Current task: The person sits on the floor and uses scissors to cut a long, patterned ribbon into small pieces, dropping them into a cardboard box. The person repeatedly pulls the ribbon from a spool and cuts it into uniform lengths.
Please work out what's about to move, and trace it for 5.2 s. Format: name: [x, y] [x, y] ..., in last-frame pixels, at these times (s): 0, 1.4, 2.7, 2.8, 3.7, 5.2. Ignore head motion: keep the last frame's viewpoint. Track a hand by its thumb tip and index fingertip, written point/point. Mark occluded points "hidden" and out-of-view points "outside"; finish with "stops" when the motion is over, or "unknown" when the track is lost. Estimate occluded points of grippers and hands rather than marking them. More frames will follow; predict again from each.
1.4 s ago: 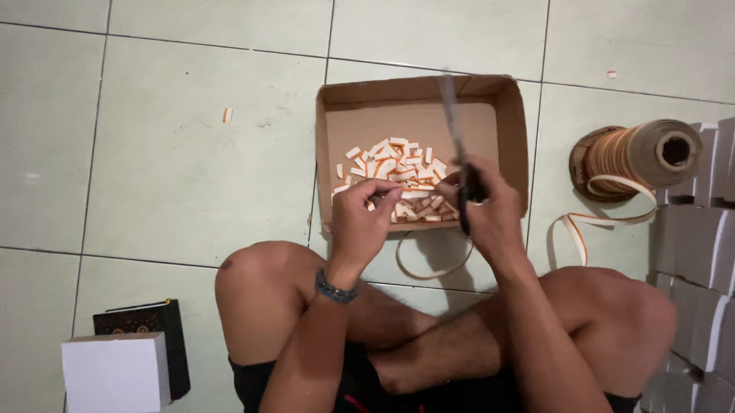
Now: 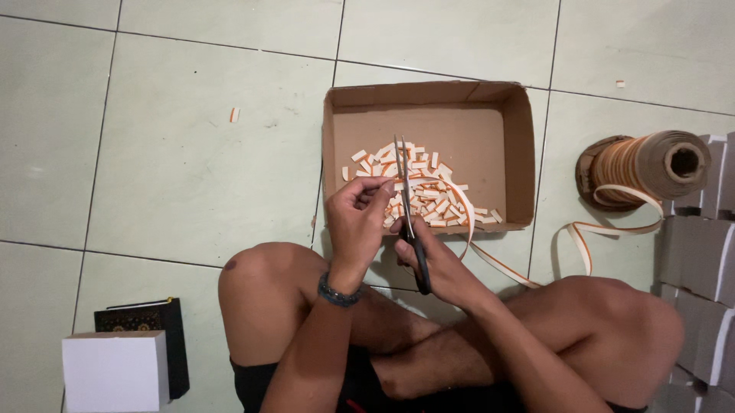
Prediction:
black-handled scissors: [408, 216] [453, 170] [455, 191] [476, 178] [463, 176] [451, 181]
long white and orange ribbon: [470, 218] [432, 281] [440, 286] [435, 288] [441, 293] [440, 293]
left hand: [391, 191]/[393, 185] [398, 209]/[383, 173] [394, 201]/[396, 194] [398, 200]/[399, 188] [429, 214]/[434, 208] [427, 219]/[431, 214]
right hand: [394, 248]/[391, 238] [447, 209]/[464, 184] [451, 232]/[466, 204] [473, 220]/[484, 189] [436, 220]/[451, 193] [438, 222]/[446, 192]

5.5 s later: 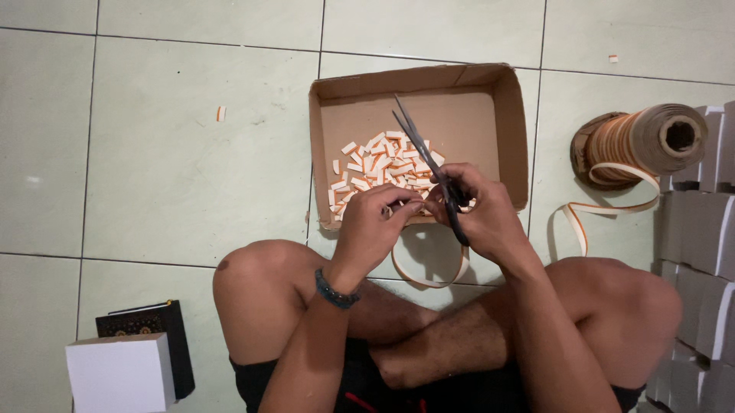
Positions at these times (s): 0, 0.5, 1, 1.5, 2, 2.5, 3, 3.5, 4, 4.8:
black-handled scissors: [438, 174] [466, 159] [397, 255] [390, 224] [393, 210] [392, 208] [392, 207] [395, 203] [447, 163] [463, 157]
long white and orange ribbon: [436, 286] [433, 272] [444, 239] [437, 189] [450, 184] [450, 184] [451, 183] [472, 255] [399, 220] [419, 263]
left hand: [421, 211]/[423, 203] [398, 197]/[400, 192] [334, 176]/[335, 168] [360, 180]/[359, 172] [374, 186]/[375, 178] [374, 186]/[376, 179] [375, 185]/[377, 176] [380, 187]/[382, 179] [383, 195]/[358, 155] [432, 240]/[438, 217]
right hand: [430, 213]/[433, 182] [438, 193]/[459, 157] [391, 323]/[377, 281] [380, 258]/[378, 245] [384, 241]/[381, 228] [385, 240]/[383, 224] [384, 241]/[383, 226] [385, 238]/[383, 231] [419, 192]/[434, 187] [436, 185]/[452, 171]

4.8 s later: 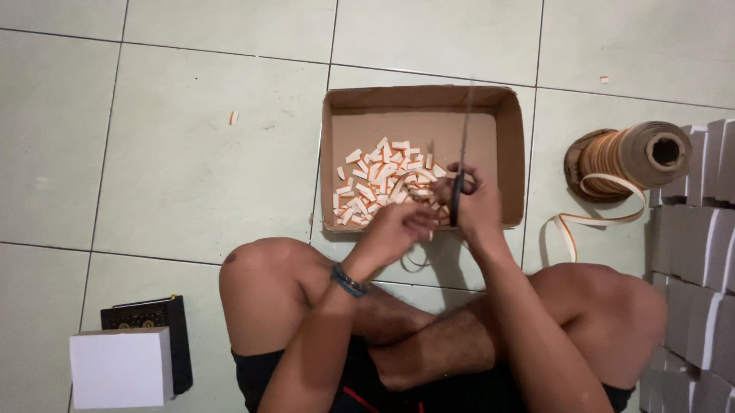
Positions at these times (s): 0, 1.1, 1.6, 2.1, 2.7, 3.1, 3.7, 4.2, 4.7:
black-handled scissors: [462, 164] [478, 156] [433, 169] [441, 163] [431, 179] [428, 183] [440, 169] stops
long white and orange ribbon: [418, 264] [448, 264] [420, 271] stops
left hand: [431, 241]/[437, 220] [387, 199]/[395, 189] [407, 207]/[407, 187] [409, 203]/[391, 172] [411, 220]/[415, 196] [411, 223]/[415, 197] [413, 207]/[416, 200] stops
right hand: [436, 190]/[451, 177] [460, 193]/[475, 177] [418, 205]/[431, 182] [429, 196]/[441, 181] [416, 215]/[423, 188] [414, 222]/[418, 192] [422, 211]/[429, 181] stops

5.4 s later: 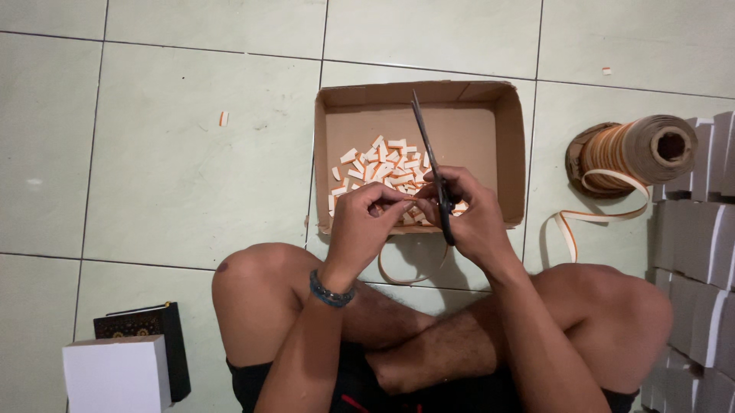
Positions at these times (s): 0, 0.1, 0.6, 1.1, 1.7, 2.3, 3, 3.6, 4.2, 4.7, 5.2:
black-handled scissors: [436, 174] [436, 174] [436, 174] [442, 174] [443, 177] [471, 160] [388, 239] [389, 221] [388, 220] [396, 215] [439, 176]
long white and orange ribbon: [413, 281] [413, 281] [414, 279] [414, 277] [413, 279] [410, 276] [396, 180] [423, 198] [426, 193] [475, 268] [398, 233]
left hand: [409, 212]/[408, 206] [410, 211]/[408, 207] [406, 204]/[409, 204] [410, 207]/[411, 207] [411, 208]/[414, 206] [390, 201]/[389, 198] [347, 189]/[352, 187] [371, 202]/[373, 196] [373, 200]/[375, 196] [380, 202]/[383, 197] [380, 213]/[349, 161]
right hand: [416, 213]/[426, 184] [419, 212]/[426, 184] [415, 213]/[427, 183] [419, 211]/[428, 183] [420, 214]/[428, 185] [440, 190]/[459, 158] [385, 275]/[399, 271] [383, 256]/[383, 247] [382, 252]/[379, 245] [384, 244]/[383, 244] [415, 204]/[439, 195]

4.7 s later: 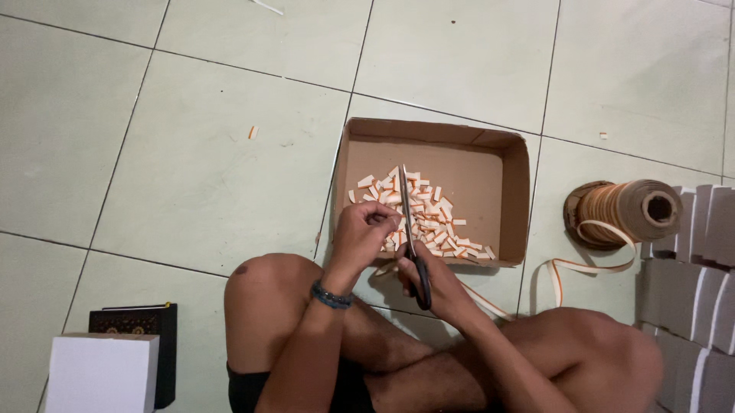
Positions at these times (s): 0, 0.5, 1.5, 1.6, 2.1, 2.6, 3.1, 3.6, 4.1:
black-handled scissors: [410, 241] [452, 211] [449, 209] [457, 205] [469, 202] [456, 211] stops
long white and orange ribbon: [482, 298] [409, 259] [420, 300] [417, 297] [431, 290] [438, 304] stops
left hand: [399, 227]/[402, 222] [396, 237]/[372, 186] [423, 244]/[431, 235] [427, 244]/[436, 235] [428, 242]/[422, 193] [427, 248]/[430, 210] [433, 242]/[436, 228] [433, 243]/[436, 238] [433, 241]/[436, 237]
right hand: [397, 267]/[395, 267] [428, 233]/[450, 228] [424, 242]/[441, 221] [430, 241]/[447, 221] [442, 235]/[459, 218] [440, 256]/[446, 224] stops

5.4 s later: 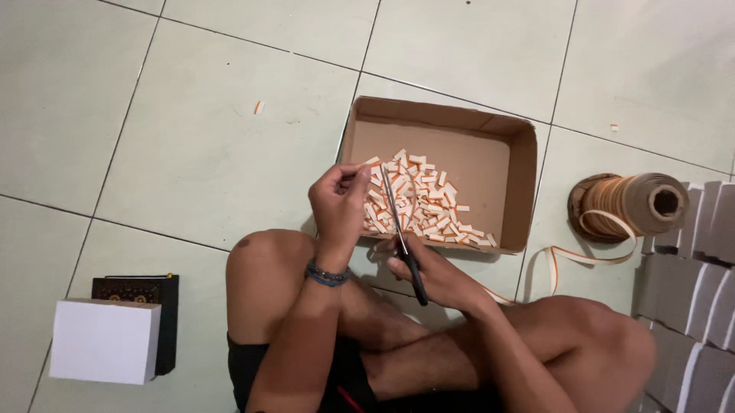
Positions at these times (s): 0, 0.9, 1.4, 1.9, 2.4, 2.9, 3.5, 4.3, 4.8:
black-handled scissors: [401, 236] [410, 221] [410, 220] [414, 217] [437, 207] [443, 190] [465, 189] stops
long white and orange ribbon: [411, 195] [442, 197] [443, 197] [445, 201] [404, 247] [412, 253] [406, 266] [418, 274] [415, 279]
left hand: [369, 176]/[370, 173] [395, 189]/[396, 187] [396, 188]/[396, 186] [404, 193]/[406, 191] [403, 195]/[404, 191] [409, 210]/[394, 180] [412, 206]/[412, 203] [426, 208]/[427, 200] [427, 212]/[427, 203]
right hand: [387, 266]/[389, 258] [399, 251]/[395, 243] [398, 248]/[395, 242] [402, 244]/[398, 240] [418, 225]/[427, 218] [441, 223]/[452, 212] [447, 221]/[462, 204] [437, 222]/[458, 201] [436, 222]/[454, 203]

